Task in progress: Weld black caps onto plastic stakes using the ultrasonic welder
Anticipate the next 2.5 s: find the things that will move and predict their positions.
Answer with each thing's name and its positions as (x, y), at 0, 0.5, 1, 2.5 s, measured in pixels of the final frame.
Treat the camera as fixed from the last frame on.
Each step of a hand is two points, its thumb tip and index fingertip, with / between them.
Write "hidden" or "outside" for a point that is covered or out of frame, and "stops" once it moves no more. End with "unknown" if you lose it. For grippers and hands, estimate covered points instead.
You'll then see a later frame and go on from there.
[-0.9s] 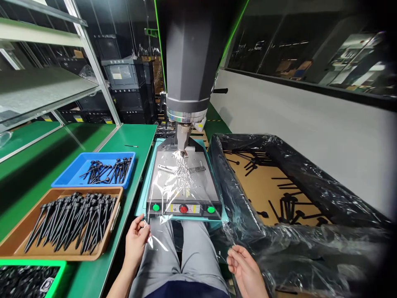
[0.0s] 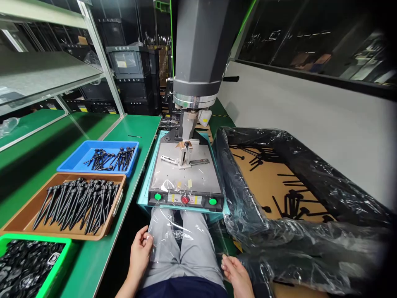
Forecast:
clear plastic film sheet: (185, 225) (185, 228) (184, 214) (173, 218)
black plastic stake with cap: (185, 152) (185, 152) (185, 152) (172, 197)
left hand: (152, 235)/(147, 228) (152, 230)/(149, 226) (166, 213)/(168, 209) (171, 208)/(173, 207)
right hand: (223, 254)/(224, 264) (223, 249)/(229, 247) (197, 170)/(197, 165) (174, 191)/(173, 185)

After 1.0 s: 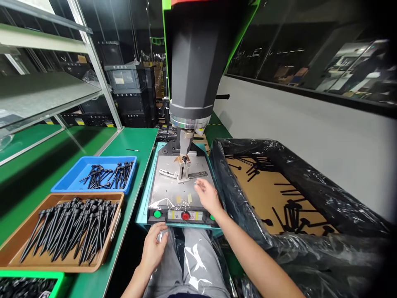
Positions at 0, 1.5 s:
clear plastic film sheet: (185, 234) (174, 242)
black plastic stake with cap: (183, 167) (173, 218)
right hand: (196, 186)/(195, 180) (174, 213)/(173, 205)

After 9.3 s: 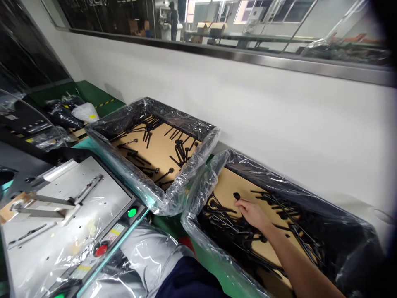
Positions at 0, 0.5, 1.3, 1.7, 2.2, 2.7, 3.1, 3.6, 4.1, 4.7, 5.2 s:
black plastic stake: (239, 200) (144, 250) outside outside (80, 276) (63, 254) (27, 225) (29, 218) (36, 215) (38, 219) (38, 219)
small black cap: hidden outside outside outside (59, 285) (29, 264) (2, 222) (10, 213) (19, 210) stops
right hand: (239, 204)/(234, 208) (142, 260)/(137, 254) outside outside (79, 283)/(75, 273) (59, 260)/(47, 254) (113, 240)/(112, 226) (126, 246)/(124, 236) (129, 244)/(128, 232) (111, 212)/(113, 205) (102, 201)/(104, 197)

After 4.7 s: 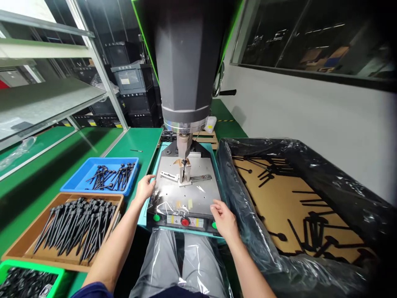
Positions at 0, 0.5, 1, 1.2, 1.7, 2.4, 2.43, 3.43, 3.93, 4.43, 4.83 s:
clear plastic film sheet: (183, 230) (178, 236) (178, 233) (179, 214) (177, 186) (178, 168) (178, 168) (185, 177) (186, 178) stops
left hand: (154, 181)/(155, 177) (152, 193)/(150, 198) (150, 190)/(148, 192) (150, 184)/(148, 185) (150, 163)/(147, 164) (150, 151)/(147, 151) (150, 150)/(148, 151) (154, 147)/(153, 147) (155, 148)/(154, 149) stops
right hand: (212, 206)/(212, 201) (203, 190)/(203, 188) (201, 187)/(204, 190) (205, 182)/(209, 183) (206, 159)/(214, 156) (204, 146)/(212, 145) (204, 145)/(211, 145) unknown

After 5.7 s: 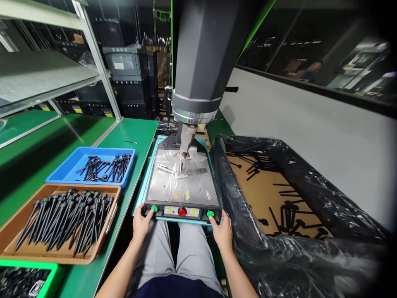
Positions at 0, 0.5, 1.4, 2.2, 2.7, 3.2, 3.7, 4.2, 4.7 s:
clear plastic film sheet: (183, 175) (183, 175) (183, 175) (181, 183) (183, 202) (183, 226) (181, 233) (178, 236) (177, 238)
left hand: (152, 209)/(145, 204) (152, 210)/(146, 204) (149, 198)/(146, 197) (140, 205)/(141, 207) (141, 234)/(137, 231) (142, 259)/(140, 256) (139, 269)/(136, 263) (138, 271)/(135, 268) (143, 270)/(140, 270)
right hand: (211, 215)/(220, 209) (211, 214)/(219, 209) (208, 194)/(210, 194) (214, 209)/(216, 211) (226, 242)/(230, 240) (228, 274)/(231, 273) (219, 278)/(222, 273) (218, 260)/(220, 252) (206, 208)/(205, 203)

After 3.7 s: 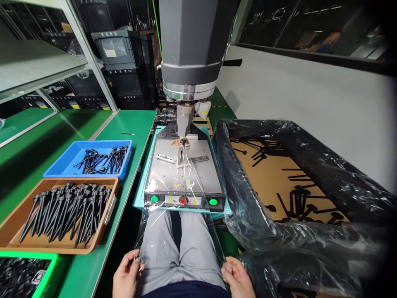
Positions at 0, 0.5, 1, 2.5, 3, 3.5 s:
black plastic stake: (182, 152) (182, 152) (182, 152) (181, 152) (183, 150) (190, 180)
small black cap: (183, 142) (183, 142) (183, 142) (182, 142) (184, 141) (191, 175)
left hand: (141, 257)/(139, 252) (140, 259)/(138, 256) (145, 258)/(143, 258) (177, 152)/(176, 147) (184, 141)/(183, 143) (195, 181)/(191, 172)
right hand: (223, 264)/(226, 260) (221, 247)/(224, 239) (208, 197)/(207, 192) (216, 236)/(216, 225) unknown

